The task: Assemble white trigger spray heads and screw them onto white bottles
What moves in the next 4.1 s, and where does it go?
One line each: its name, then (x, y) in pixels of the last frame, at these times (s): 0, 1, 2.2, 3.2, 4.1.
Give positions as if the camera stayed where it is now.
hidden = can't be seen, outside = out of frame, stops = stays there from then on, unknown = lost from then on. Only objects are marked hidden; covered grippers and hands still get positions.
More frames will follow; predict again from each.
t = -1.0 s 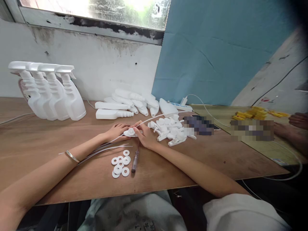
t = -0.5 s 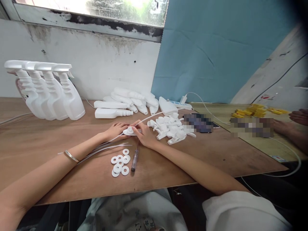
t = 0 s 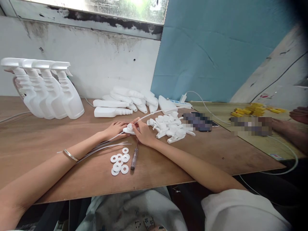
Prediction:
thin white plastic dip tube: (154, 113) (149, 97) (120, 96) (127, 92) (119, 95)

